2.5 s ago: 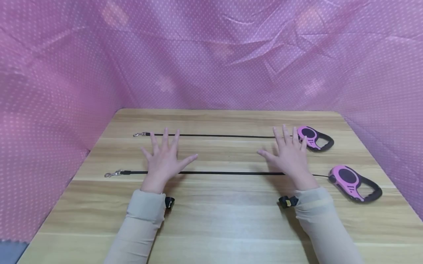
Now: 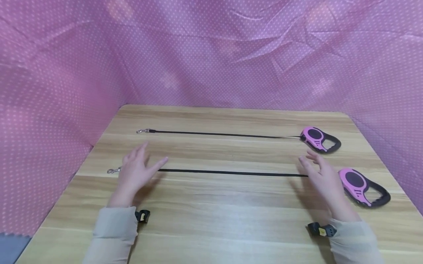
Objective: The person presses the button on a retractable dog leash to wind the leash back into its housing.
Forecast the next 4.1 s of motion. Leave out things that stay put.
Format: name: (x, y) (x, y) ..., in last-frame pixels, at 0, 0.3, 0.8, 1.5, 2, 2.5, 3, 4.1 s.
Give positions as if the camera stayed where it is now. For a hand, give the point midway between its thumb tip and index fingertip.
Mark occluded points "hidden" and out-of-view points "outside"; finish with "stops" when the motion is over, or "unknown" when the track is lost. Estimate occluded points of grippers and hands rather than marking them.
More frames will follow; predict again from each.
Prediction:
left hand: (153, 149) (145, 151) (134, 154) (126, 156) (124, 159) (123, 161) (124, 161) (119, 171)
right hand: (301, 152) (306, 158) (321, 163) (339, 172) (348, 179) (350, 184) (355, 187) (356, 194)

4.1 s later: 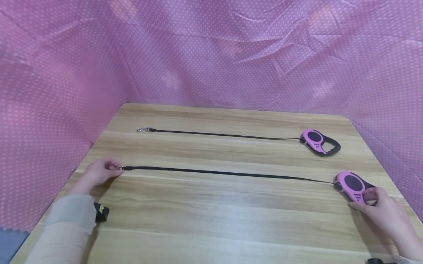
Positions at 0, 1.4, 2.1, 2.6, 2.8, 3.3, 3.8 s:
pink and black retractable dog leash: (358, 189) (358, 189) (355, 188) (359, 185) (362, 182) (363, 168) (359, 166)
left hand: (119, 169) (118, 171) (118, 168) (116, 167) (117, 162) (114, 154) (112, 149)
right hand: (354, 197) (355, 205) (347, 205) (351, 202) (354, 198) (361, 182) (359, 168)

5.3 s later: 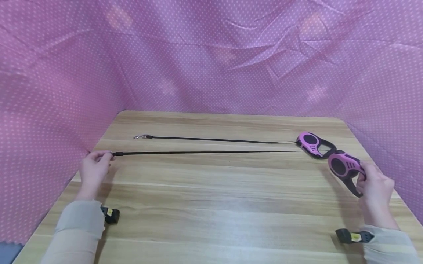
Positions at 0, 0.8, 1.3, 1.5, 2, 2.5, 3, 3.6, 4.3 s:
pink and black retractable dog leash: (348, 170) (349, 167) (347, 168) (346, 168) (344, 168) (340, 168) (337, 167) (335, 165) (324, 165)
left hand: (108, 153) (108, 154) (109, 154) (109, 153) (110, 153) (111, 153) (111, 154) (113, 153) (119, 152)
right hand: (357, 166) (360, 166) (358, 166) (358, 167) (357, 165) (353, 166) (351, 165) (347, 161) (335, 160)

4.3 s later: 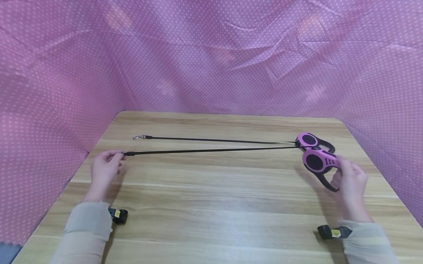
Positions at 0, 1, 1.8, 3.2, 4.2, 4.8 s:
pink and black retractable dog leash: (322, 166) (317, 165) (313, 165) (304, 165) (296, 164) (292, 164)
left hand: (118, 153) (123, 152) (123, 152) (128, 152) (134, 152) (136, 152)
right hand: (333, 160) (327, 160) (323, 160) (314, 160) (305, 159) (301, 158)

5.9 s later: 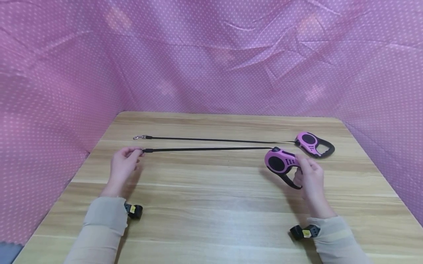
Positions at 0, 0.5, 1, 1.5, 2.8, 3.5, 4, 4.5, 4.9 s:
pink and black retractable dog leash: (284, 165) (282, 166) (279, 166) (277, 166) (272, 166) (270, 167) (268, 167) stops
left hand: (138, 149) (140, 149) (143, 148) (145, 149) (151, 149) (156, 149) (159, 150) (161, 149) (164, 149)
right hand: (292, 158) (289, 159) (287, 159) (285, 160) (281, 160) (279, 160) (277, 160) stops

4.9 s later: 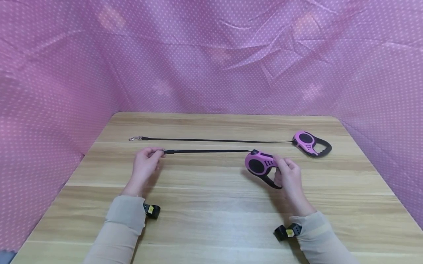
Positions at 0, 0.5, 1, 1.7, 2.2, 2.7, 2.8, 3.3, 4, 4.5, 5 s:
pink and black retractable dog leash: (263, 167) (262, 167) (260, 167) (258, 166) (255, 166) (253, 166) (253, 166) (251, 167) (247, 166) (245, 167) (242, 167)
left hand: (160, 150) (163, 150) (164, 150) (168, 149) (170, 149) (172, 149) (173, 149) (175, 149) (178, 149) (178, 149) (181, 150)
right hand: (272, 160) (271, 160) (269, 160) (266, 159) (264, 159) (262, 160) (262, 160) (260, 161) (256, 160) (254, 160) (251, 160)

